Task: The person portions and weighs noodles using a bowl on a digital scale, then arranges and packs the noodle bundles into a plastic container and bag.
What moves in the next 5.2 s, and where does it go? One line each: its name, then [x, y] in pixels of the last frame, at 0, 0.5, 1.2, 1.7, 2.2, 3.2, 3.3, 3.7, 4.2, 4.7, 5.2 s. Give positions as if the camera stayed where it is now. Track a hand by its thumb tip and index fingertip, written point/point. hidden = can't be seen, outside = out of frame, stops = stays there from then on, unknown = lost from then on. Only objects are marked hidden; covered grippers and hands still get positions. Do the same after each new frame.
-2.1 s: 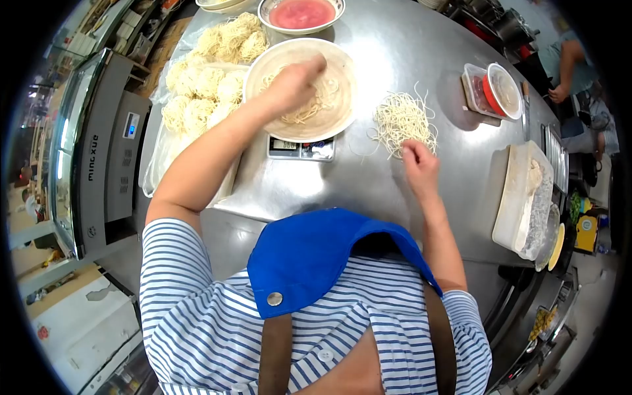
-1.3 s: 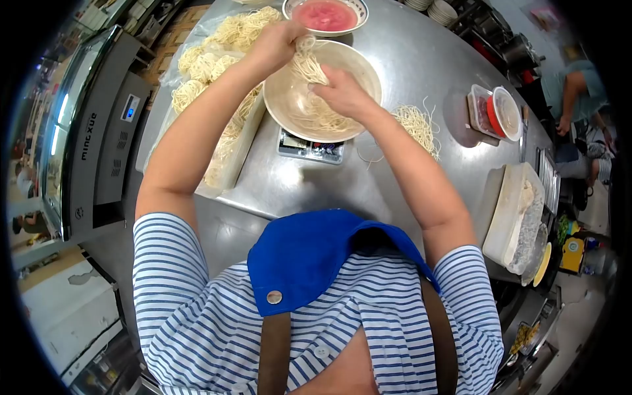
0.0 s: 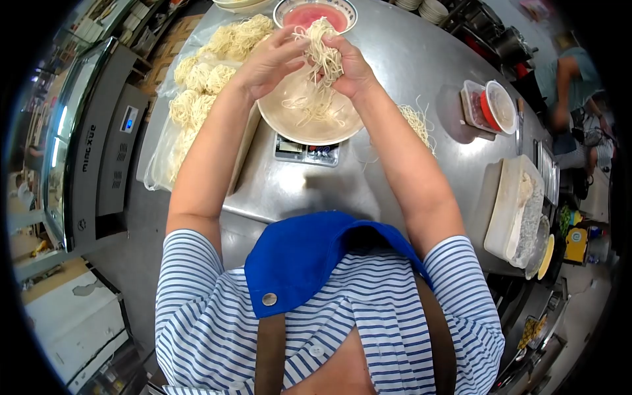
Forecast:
bundle of noodles: [322, 51] [315, 44] [322, 47] [308, 20] [331, 33] [325, 33] [320, 31] [300, 32] [278, 37] [275, 41] [265, 44]
stray noodle strands: hidden hidden hidden hidden hidden [319, 115] [319, 115] [319, 115] [302, 112] [301, 111] [309, 64]
left hand: [297, 32]/[304, 32] [326, 51]/[322, 26] [326, 40]/[335, 20] [310, 30]/[314, 17] [333, 65]/[365, 39] [330, 50]/outside [328, 38]/outside [312, 46]/[306, 23] [287, 52]/[289, 23] [279, 56]/[278, 28] [269, 57]/[266, 34]
right hand: [326, 35]/[311, 42] [335, 31]/[301, 40] [324, 32]/[303, 45] [301, 42]/[303, 45] [327, 19]/[316, 46] [320, 26]/[311, 51] [326, 25]/[313, 47] [321, 37]/[304, 53] [318, 127]/[319, 126] [309, 124]/[317, 118] [344, 34]/[342, 39]

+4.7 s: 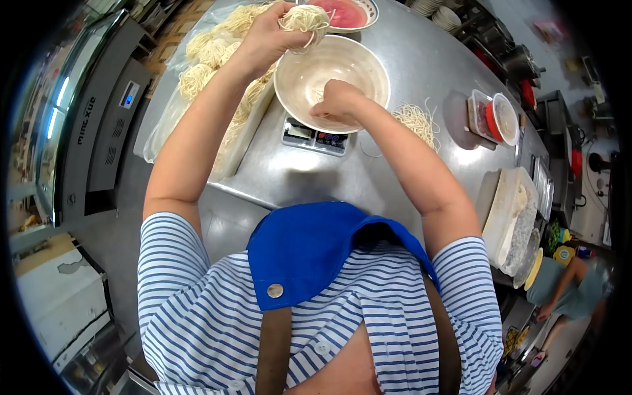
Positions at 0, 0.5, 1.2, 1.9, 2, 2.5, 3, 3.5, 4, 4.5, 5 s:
bundle of noodles: [305, 23] [292, 25] [333, 41] [318, 33] [314, 25] [354, 8] [340, 20] [346, 30] [338, 30] [339, 33] [326, 28]
stray noodle strands: [316, 97] [355, 45] outside [392, 13] [397, 53] hidden hidden hidden hidden hidden hidden
left hand: [308, 38]/[309, 11] [295, 38]/[295, 16] [330, 57]/[335, 1] [323, 57]/[331, 6] [316, 43]/outside [337, 23]/outside [346, 30]/[354, 4] [330, 43]/[360, 7] [337, 48]/[344, 16] [344, 51]/[347, 22] [332, 44]/[339, 9]
right hand: [321, 111]/[330, 106] [381, 26]/[378, 30] outside [404, 18]/[405, 21] [392, 30]/[392, 32] outside/[326, 2] [350, 8]/[328, 23] [346, 12]/[320, 39] [342, 18]/[323, 43] [336, 21]/[321, 32] [327, 25]/[307, 33]

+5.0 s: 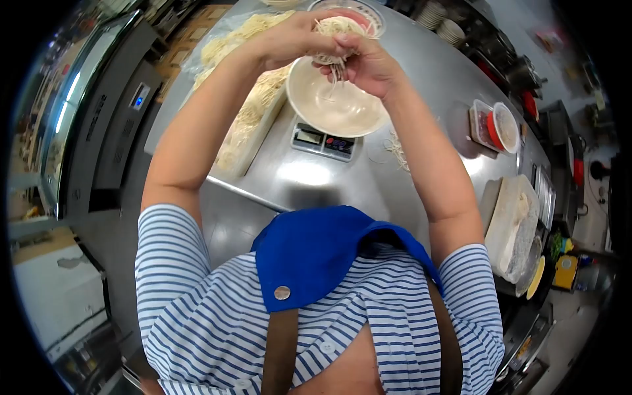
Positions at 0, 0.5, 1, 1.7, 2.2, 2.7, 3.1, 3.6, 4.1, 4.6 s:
bundle of noodles: [338, 38] [248, 43] [207, 117] [212, 85] [204, 111] stops
small pile of loose noodles: [398, 151] [398, 151] [398, 151] [398, 151] [398, 151] [434, 144] [428, 140] [431, 116] [335, 95] [335, 95]
left hand: [343, 52]/[350, 21] [252, 53]/[252, 12] [215, 109]/[200, 86] [210, 107]/[212, 95] [384, 201]/[394, 156] [413, 180]/[417, 129] [420, 145]/[424, 125] [431, 124]/[430, 101] [278, 113]/[275, 89] [281, 139]/[282, 124]
right hand: [339, 35]/[321, 42] [254, 42]/[242, 48] [209, 105]/[208, 107] [275, 147]/[267, 140] [430, 164]/[446, 156] [444, 128]/[454, 124] [420, 143]/[421, 129] [447, 112]/[434, 97] [375, 130]/[373, 121] [371, 131]/[371, 128]

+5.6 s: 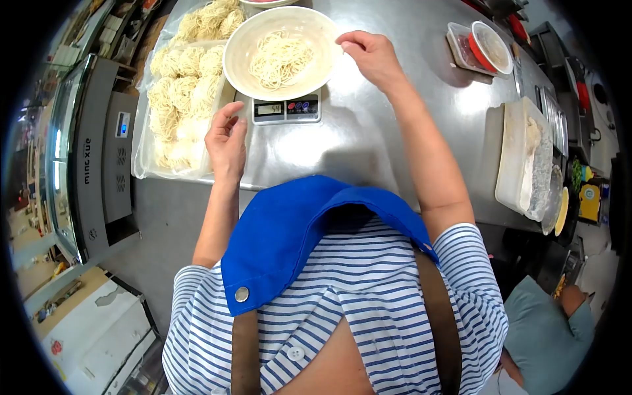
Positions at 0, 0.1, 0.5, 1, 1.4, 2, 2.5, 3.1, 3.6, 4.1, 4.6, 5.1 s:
small pile of loose noodles: [280, 59] [280, 59] [280, 59] [281, 58] [394, 48] [418, 59] stops
large white bowl: [282, 53] [282, 53] [282, 53] [282, 53] [401, 45] [427, 56] stops
white digital kitchen scale: [286, 108] [286, 108] [286, 108] [286, 108] [286, 108] [285, 82] stops
left hand: [245, 121]/[242, 106] [241, 121]/[239, 106] [235, 128]/[233, 115] [238, 128]/[235, 114] [250, 131]/[248, 118] [255, 129]/[254, 116] stops
right hand: [347, 45]/[342, 41] [346, 45]/[344, 41] [370, 71]/[366, 75] [325, 73]/[321, 70] [419, 81]/[416, 78] [322, 115]/[315, 104] [307, 121]/[297, 107] [309, 125]/[299, 111] [313, 123]/[303, 108] [311, 121]/[297, 105] stops

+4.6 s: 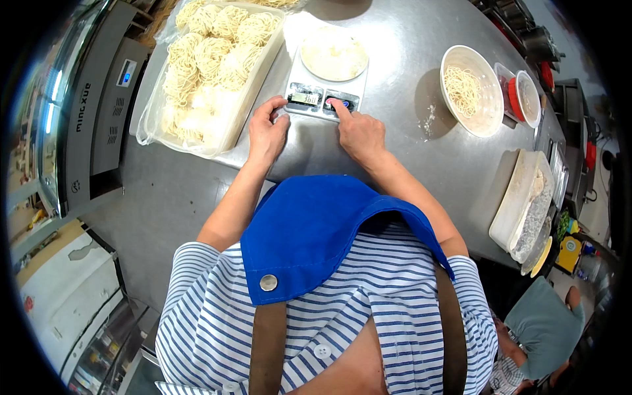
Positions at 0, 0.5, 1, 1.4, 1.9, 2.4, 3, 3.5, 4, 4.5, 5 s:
white digital kitchen scale: [330, 72] [330, 72] [330, 72] [330, 72] [362, 105] [393, 159] [280, 253] [281, 235] [358, 167] [415, 129] hidden
left hand: [286, 118]/[285, 105] [286, 119]/[285, 104] [285, 119]/[284, 104] [291, 114]/[286, 94] [305, 123]/[307, 110] [305, 201]/[306, 202] [297, 264]/[293, 255] [306, 282]/[298, 276] [306, 278]/[300, 272] [308, 273]/[303, 267] [306, 272]/[301, 266]
right hand: [345, 122]/[334, 102] [341, 122]/[332, 102] [347, 117]/[342, 99] [355, 114]/[361, 106] [376, 142]/[370, 142] [412, 194]/[406, 188] [311, 262]/[309, 261] [301, 248]/[300, 248] [368, 189]/[364, 187] [419, 150]/[410, 147] [389, 163]/[387, 167]

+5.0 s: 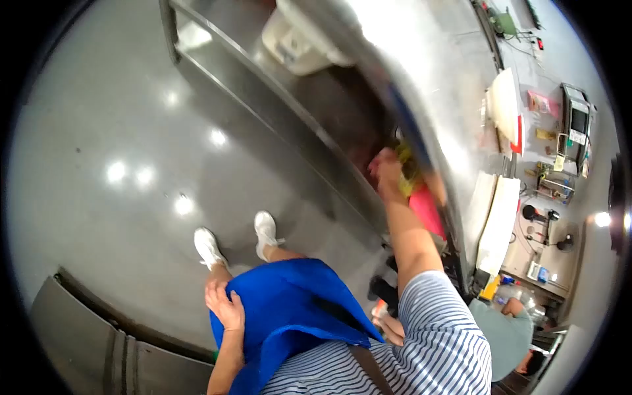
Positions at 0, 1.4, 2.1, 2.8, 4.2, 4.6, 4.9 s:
clear plastic container of noodle bundles: outside outside outside [437, 6] [430, 4] stops
right hand: [382, 153]/[376, 158] outside [467, 39]/[470, 30] [481, 54]/[479, 54] [482, 62]/[476, 63] [482, 57]/[473, 59] [481, 56]/[474, 60]

